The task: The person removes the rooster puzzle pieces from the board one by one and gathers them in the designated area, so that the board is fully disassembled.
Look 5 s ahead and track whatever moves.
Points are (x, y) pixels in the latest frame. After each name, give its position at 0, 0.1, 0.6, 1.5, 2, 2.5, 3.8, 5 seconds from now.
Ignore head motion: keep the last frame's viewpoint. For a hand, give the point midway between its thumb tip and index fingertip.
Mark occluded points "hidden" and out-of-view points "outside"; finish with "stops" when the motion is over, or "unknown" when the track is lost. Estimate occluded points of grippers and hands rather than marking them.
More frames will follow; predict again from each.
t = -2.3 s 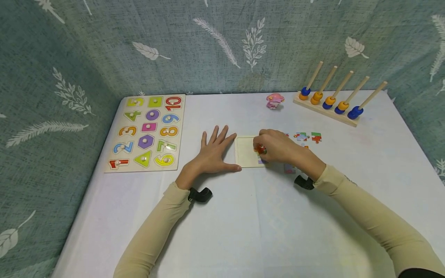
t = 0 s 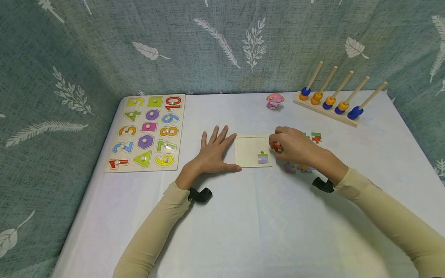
red-orange jigsaw piece: (277, 148) (280, 147) (291, 148) (309, 149) (320, 149) (322, 150) hidden (319, 150)
right hand: (267, 152) (269, 152) (280, 152) (298, 153) (307, 153) (309, 154) (290, 149) (266, 151)

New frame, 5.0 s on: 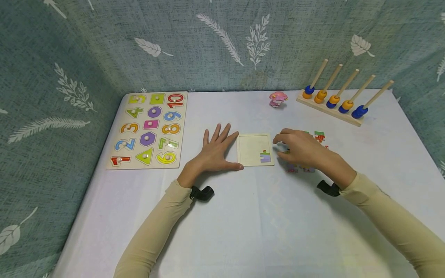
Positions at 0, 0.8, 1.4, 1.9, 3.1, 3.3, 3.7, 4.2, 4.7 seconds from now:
purple and green jigsaw piece: (265, 157) (265, 157) (264, 154) (265, 156) (266, 155) (266, 155) (268, 155) (280, 155) (292, 156)
right hand: (269, 150) (258, 152) (253, 157) (254, 159) (254, 159) (254, 159) (257, 159) (268, 158) (280, 159)

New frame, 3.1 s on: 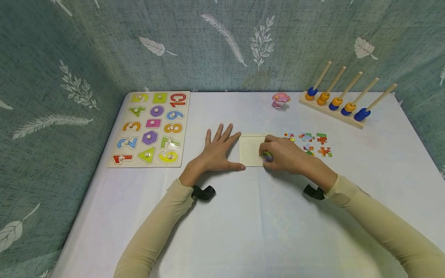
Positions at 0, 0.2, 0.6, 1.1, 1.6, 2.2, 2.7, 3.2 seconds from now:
purple and green jigsaw piece: (268, 156) (268, 156) (270, 156) (282, 156) (295, 157) (307, 158) (322, 163) hidden
right hand: (256, 160) (257, 159) (259, 159) (271, 159) (282, 159) (293, 160) (309, 165) unknown

